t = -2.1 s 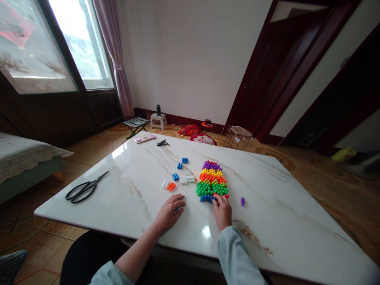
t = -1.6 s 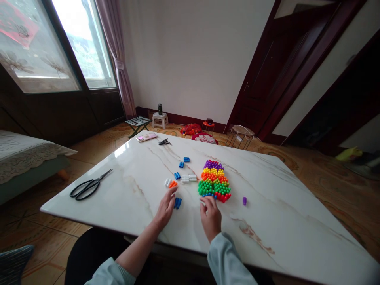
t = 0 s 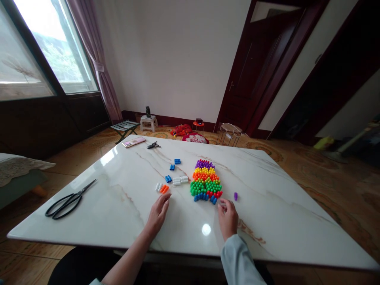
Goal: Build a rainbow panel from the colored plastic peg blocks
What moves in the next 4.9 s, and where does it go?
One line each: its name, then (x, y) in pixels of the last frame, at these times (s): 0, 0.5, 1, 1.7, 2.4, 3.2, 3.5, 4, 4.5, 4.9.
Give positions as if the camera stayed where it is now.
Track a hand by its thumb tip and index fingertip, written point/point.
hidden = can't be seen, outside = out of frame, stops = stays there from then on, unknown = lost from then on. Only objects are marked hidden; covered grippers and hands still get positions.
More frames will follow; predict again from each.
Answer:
bunch of blue peg blocks: (172, 168) (172, 168) (172, 168) (172, 168) (172, 168) (172, 168) (172, 168) (174, 171) (175, 168) (179, 204)
left hand: (169, 201)/(172, 195) (170, 202)/(173, 198) (171, 203)/(173, 199) (170, 203)/(173, 200) (171, 193)/(176, 189) (168, 165)/(170, 163) (181, 167)/(180, 158) (179, 168)/(175, 167) (181, 165)/(180, 168) (184, 197)/(180, 205)
right hand: (221, 205)/(220, 200) (214, 206)/(211, 201) (219, 205)/(216, 201) (211, 207)/(204, 204) (183, 215)/(179, 214) (183, 219)/(178, 214) (183, 221)/(179, 216) (183, 220)/(178, 215) (183, 218)/(179, 214) (183, 211)/(185, 197)

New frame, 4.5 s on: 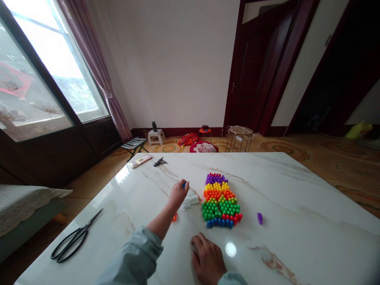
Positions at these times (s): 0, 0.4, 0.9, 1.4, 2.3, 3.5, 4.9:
bunch of blue peg blocks: (184, 185) (192, 231) (198, 234) (193, 238) (192, 237) (195, 237) (198, 238)
left hand: (188, 183)/(188, 187) (195, 226)/(192, 236) (199, 241)/(197, 241) (199, 239)/(199, 235) (199, 239)/(197, 230) (196, 239)/(199, 236) (194, 243)/(199, 236)
right hand: (197, 253)/(192, 248) (196, 245)/(197, 225) (203, 242)/(200, 236) (219, 235)/(221, 228) (245, 227)/(243, 218) (221, 236)/(220, 232) (203, 245)/(201, 231)

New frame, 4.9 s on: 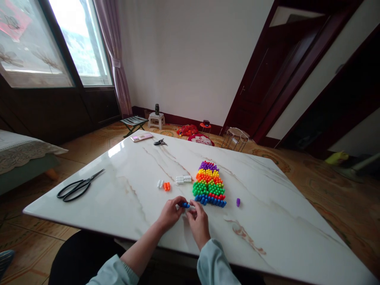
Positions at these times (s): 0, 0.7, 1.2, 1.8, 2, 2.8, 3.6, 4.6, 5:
bunch of blue peg blocks: (186, 206) (215, 208) (211, 205) (210, 203) (210, 203) hidden hidden hidden hidden
orange peg block: (167, 187) (167, 187) (167, 187) (175, 191) (178, 194) (193, 211) (225, 181) hidden hidden
left hand: (182, 209)/(187, 204) (184, 209)/(187, 209) (183, 207)/(186, 208) (177, 200)/(180, 192) (178, 199)/(181, 200) (184, 202)/(187, 200) (183, 201)/(186, 204) (183, 201)/(186, 204) (180, 204)/(186, 200)
right hand: (189, 211)/(189, 201) (216, 210)/(217, 205) (213, 207)/(213, 203) (203, 211)/(200, 208) (191, 213)/(188, 207) (192, 210)/(192, 211) (225, 183)/(224, 182) (225, 178)/(222, 176) (188, 214)/(185, 212)

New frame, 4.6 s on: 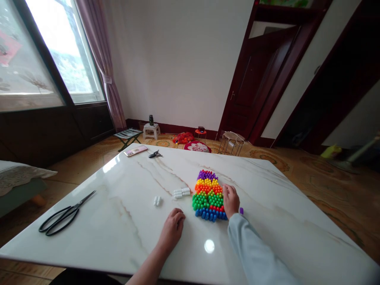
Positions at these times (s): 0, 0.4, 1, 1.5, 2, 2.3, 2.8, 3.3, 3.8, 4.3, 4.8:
white peg block: (186, 192) (186, 192) (184, 206) (182, 220) (189, 226) (190, 228) (221, 227) (222, 220) stops
white peg block: (178, 193) (178, 193) hidden hidden (180, 227) (180, 229) (179, 229) (180, 229) (181, 230) (182, 230) (212, 225)
left hand: (182, 218)/(186, 221) (180, 221)/(186, 215) (186, 198)/(187, 190) (179, 224)/(183, 215) (184, 233)/(187, 221) (184, 232)/(186, 223) (183, 233)/(186, 226) (183, 231)/(185, 222) (182, 232)/(185, 217) (179, 233)/(187, 216) (185, 234)/(186, 216)
right hand: (225, 187)/(221, 185) (189, 232)/(185, 231) (189, 233)/(186, 236) (191, 230)/(191, 215) (190, 228)/(186, 222) (193, 231)/(188, 224) (221, 227)/(224, 223) (221, 219)/(226, 218) (221, 221)/(227, 219) (181, 231)/(181, 228) (211, 228)/(214, 223)

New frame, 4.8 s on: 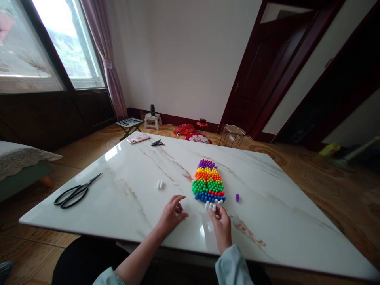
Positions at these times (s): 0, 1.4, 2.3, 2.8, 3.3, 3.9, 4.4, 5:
small white peg block: (160, 184) hidden (196, 200) stops
purple peg: (237, 198) (237, 198) (237, 198) (237, 198) (237, 198) (237, 198) (234, 198) (223, 170)
left hand: (185, 214)/(187, 199) (166, 196)/(172, 195) (193, 204)/(196, 199) (196, 214)/(200, 206) (196, 215)/(199, 206) (196, 214)/(198, 210) stops
right hand: (209, 209)/(212, 206) (202, 214)/(200, 212) (205, 212)/(202, 212) (220, 207)/(225, 202) (221, 206)/(223, 203) (231, 204)/(229, 200) (234, 200)/(233, 200) (222, 171)/(221, 170)

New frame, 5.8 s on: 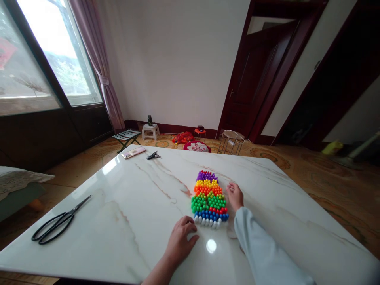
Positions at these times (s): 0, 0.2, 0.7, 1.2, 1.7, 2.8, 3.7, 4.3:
rainbow peg block panel: (208, 199) (208, 199) (208, 199) (209, 199) (192, 196) (173, 194) (160, 197) (155, 199)
white peg block: (217, 224) (217, 224) (217, 224) (217, 223) hidden (162, 213) stops
white peg block: (207, 222) (207, 222) (207, 222) (208, 222) hidden (155, 222) stops
small white peg block: (198, 219) (198, 219) (198, 219) (200, 220) hidden (146, 227) stops
left hand: (195, 237)/(197, 234) (194, 236)/(196, 229) (193, 236)/(195, 220) (209, 232)/(200, 196) (185, 223)/(184, 202) (193, 249)/(196, 221) (191, 234)/(197, 221) (194, 244)/(198, 224)
right hand: (227, 187)/(228, 184) (235, 203)/(236, 200) (224, 216)/(230, 205) (225, 198)/(225, 189) (190, 200)/(189, 193) (205, 175)/(201, 173) (190, 160)/(190, 161) (164, 177)/(165, 174)

